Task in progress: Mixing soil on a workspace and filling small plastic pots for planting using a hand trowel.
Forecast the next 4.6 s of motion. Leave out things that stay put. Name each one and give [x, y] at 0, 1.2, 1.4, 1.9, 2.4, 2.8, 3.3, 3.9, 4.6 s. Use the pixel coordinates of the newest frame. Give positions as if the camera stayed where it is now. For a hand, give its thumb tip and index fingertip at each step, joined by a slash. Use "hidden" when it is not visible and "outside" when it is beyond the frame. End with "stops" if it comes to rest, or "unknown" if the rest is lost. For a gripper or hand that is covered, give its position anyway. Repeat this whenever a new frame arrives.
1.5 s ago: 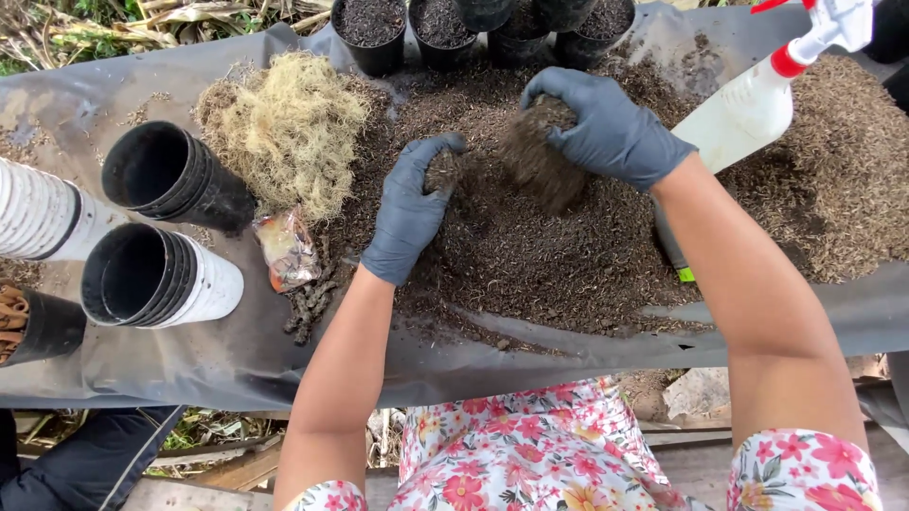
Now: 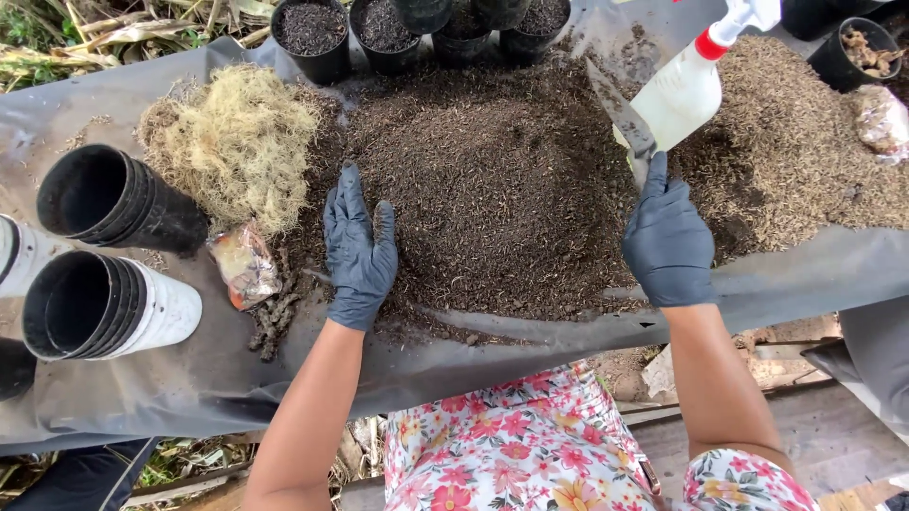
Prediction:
metal hand trowel with grey and green handle: [636, 136] [674, 229] [649, 226] [613, 144] [570, 145] [537, 128] [544, 188] [512, 281] [558, 151]
left hand: [389, 199]/[353, 161] [382, 207]/[354, 175] [385, 201]/[357, 169] [383, 202]/[357, 170] [403, 173]/[374, 155] [431, 134]/[410, 92] [393, 208]/[378, 168] [360, 175]/[371, 151] [456, 228]/[444, 169]
right hand: [647, 214]/[664, 157] [675, 291]/[702, 249] [647, 288]/[670, 252] [623, 204]/[642, 168] [578, 188]/[590, 168] [575, 182]/[579, 139] [585, 230]/[569, 206] [573, 302]/[555, 284] [605, 203]/[583, 150]

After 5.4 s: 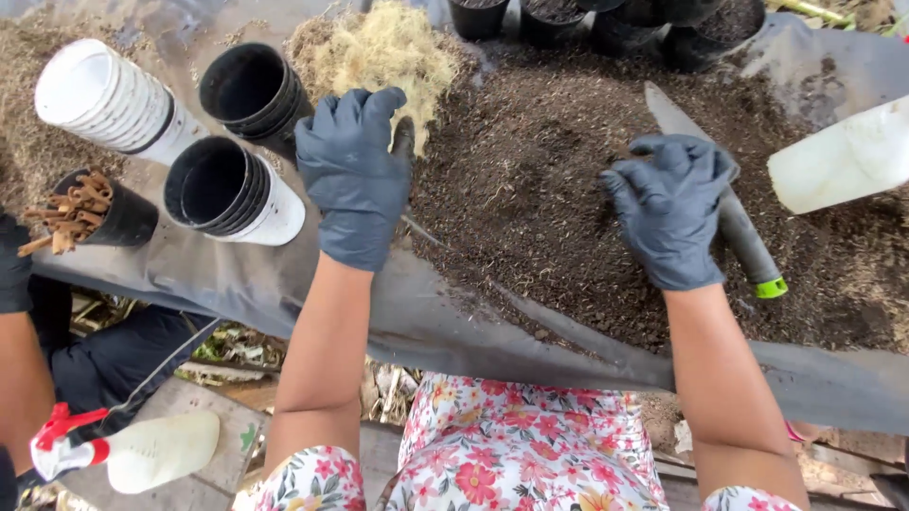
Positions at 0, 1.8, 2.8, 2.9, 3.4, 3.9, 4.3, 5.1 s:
metal hand trowel with grey and green handle: [719, 185] [719, 185] [719, 185] [719, 185] [712, 163] [795, 145] [749, 156] [686, 199]
small black plastic pot: [207, 182] [226, 181] [462, 146] [515, 146] [507, 127] [459, 102] [450, 93] [441, 97]
left hand: [409, 116]/[398, 94] [268, 151]/[194, 107] [498, 185]/[424, 57] [543, 194]/[492, 63] [529, 178]/[472, 89] [507, 139]/[419, 80] [503, 132]/[416, 76] [494, 128]/[405, 80]
right hand: [604, 169]/[617, 163] [610, 170]/[614, 163] [642, 159]/[646, 147] [676, 154]/[682, 137] [719, 206]/[741, 220] [776, 190]/[807, 178] [735, 200]/[750, 195] [749, 226]/[750, 213]

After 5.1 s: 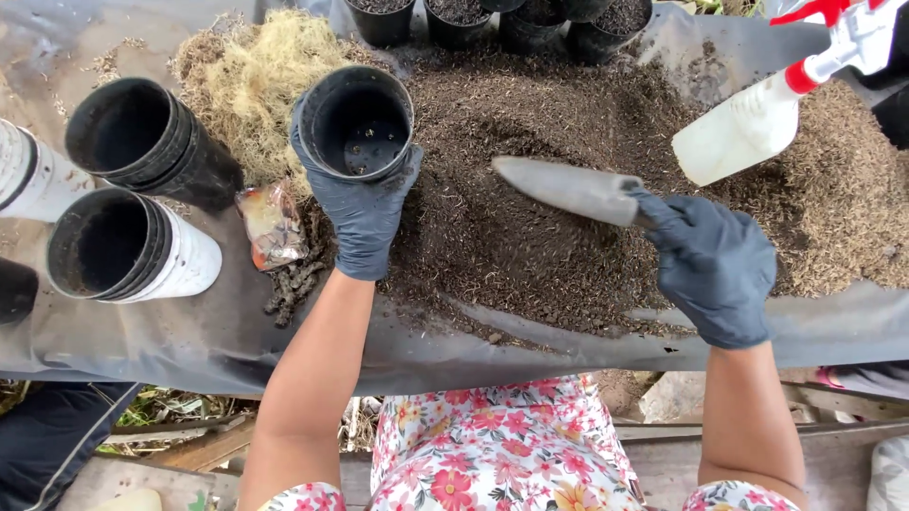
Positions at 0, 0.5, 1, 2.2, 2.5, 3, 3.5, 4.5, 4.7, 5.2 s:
metal hand trowel with grey and green handle: [611, 199] [631, 299] [604, 206] [634, 154] [684, 191] [686, 157] [539, 64] [638, 119] [623, 124] [567, 50]
small black plastic pot: [358, 125] hidden hidden hidden hidden [341, 127] [317, 124] [340, 124] [334, 130] [342, 123]
right hand: [667, 214]/[666, 202] [657, 322]/[646, 305] [611, 235]/[597, 228] [639, 179]/[622, 162] [713, 208]/[664, 167] [670, 170]/[678, 149] [563, 99]/[536, 62] [634, 150]/[628, 135] [626, 150]/[619, 127] [587, 83]/[601, 92]

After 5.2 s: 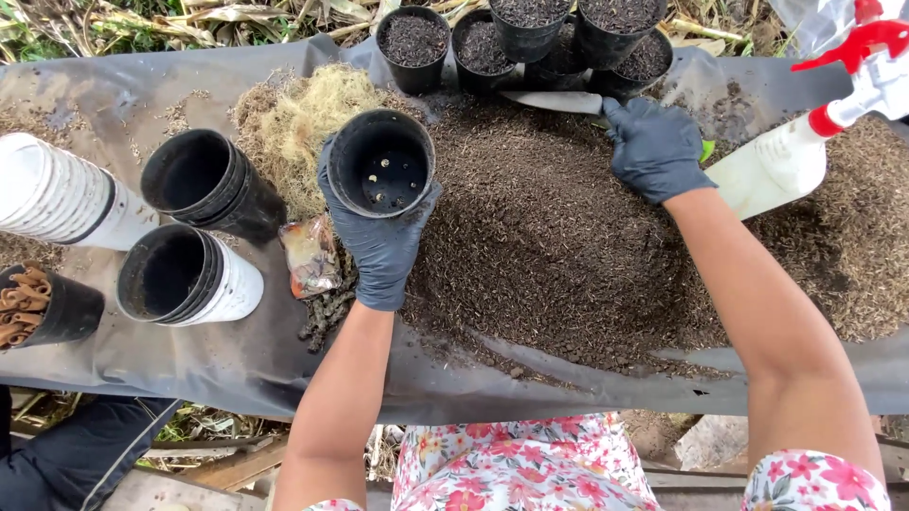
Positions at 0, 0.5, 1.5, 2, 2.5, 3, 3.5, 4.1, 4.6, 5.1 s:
metal hand trowel with grey and green handle: [585, 104] [555, 136] [694, 302] [650, 252] [603, 242] [642, 252] [698, 246] [693, 233] [640, 229] [641, 237]
small black plastic pot: [381, 163] [367, 164] [373, 165] [380, 166] [388, 167] [391, 168] [441, 190] [465, 215] [468, 215] [474, 218]
left hand: [431, 183]/[343, 139] [407, 181]/[334, 149] [430, 184]/[337, 152] [435, 191]/[341, 154] [443, 191]/[355, 148] [445, 194]/[354, 149] [475, 232]/[421, 160] [490, 266]/[450, 184] [493, 265]/[451, 182] [493, 266]/[462, 183]
right hand: [611, 124]/[625, 132] [587, 149]/[580, 135] [744, 318]/[720, 292] [693, 261]/[667, 242] [670, 264]/[622, 212] [670, 267]/[658, 242] [715, 267]/[732, 256] [711, 232]/[741, 251] [652, 238]/[656, 229] [666, 253]/[674, 229]

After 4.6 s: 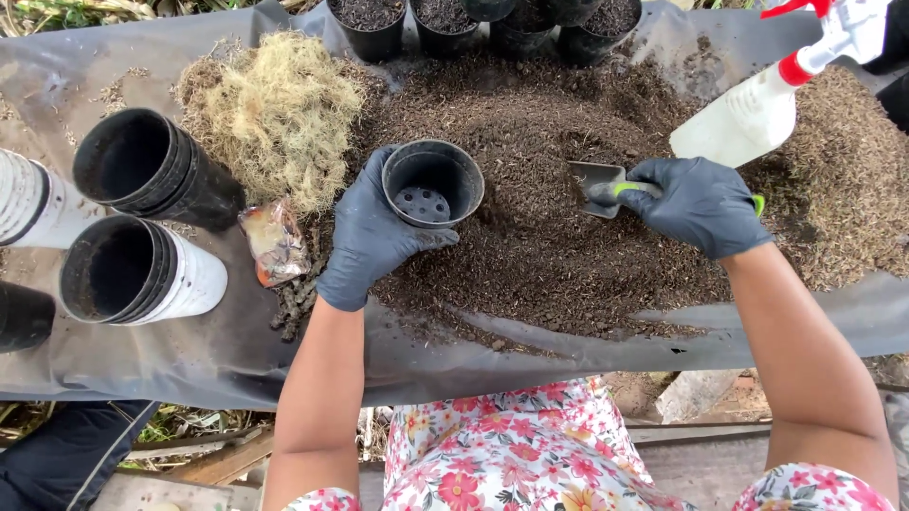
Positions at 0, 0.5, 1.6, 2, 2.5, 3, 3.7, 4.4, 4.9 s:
metal hand trowel with grey and green handle: [611, 189] [612, 197] [541, 122] [655, 154] [622, 183] [564, 136] [550, 185] [493, 165] [513, 159]
left hand: [461, 234]/[412, 149] [461, 235]/[422, 148] [467, 227]/[414, 151] [455, 229]/[428, 146] [462, 230]/[428, 144] [460, 222]/[428, 148] [422, 187]/[423, 150] [411, 177]/[421, 149] [413, 175]/[423, 146]
right hand: [623, 197]/[626, 188] [637, 211]/[644, 186] [633, 117]/[618, 126] [726, 157]/[707, 141] [657, 174]/[649, 169] [621, 102]/[643, 100] [606, 229]/[559, 203] [529, 193]/[496, 164] [642, 159]/[573, 137]

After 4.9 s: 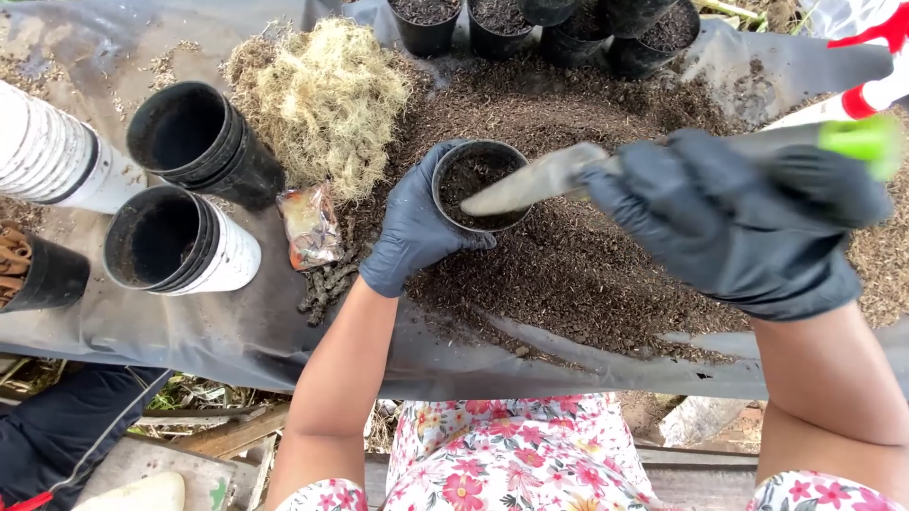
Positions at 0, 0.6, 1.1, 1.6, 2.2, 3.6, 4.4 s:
metal hand trowel with grey and green handle: [579, 169] [546, 177] [683, 130] [626, 179] stops
left hand: [459, 174]/[471, 147] [452, 173]/[472, 149] [505, 233]/[477, 147] [489, 246]/[451, 134] [310, 70]/[245, 65] [491, 179]/[474, 202] [476, 146]/[473, 184]
right hand: [714, 182]/[646, 153] [574, 186]/[585, 161] [728, 110]/[780, 118] [653, 196]/[666, 173] [660, 207]/[660, 198] [663, 212]/[666, 201] [664, 214]/[665, 211]

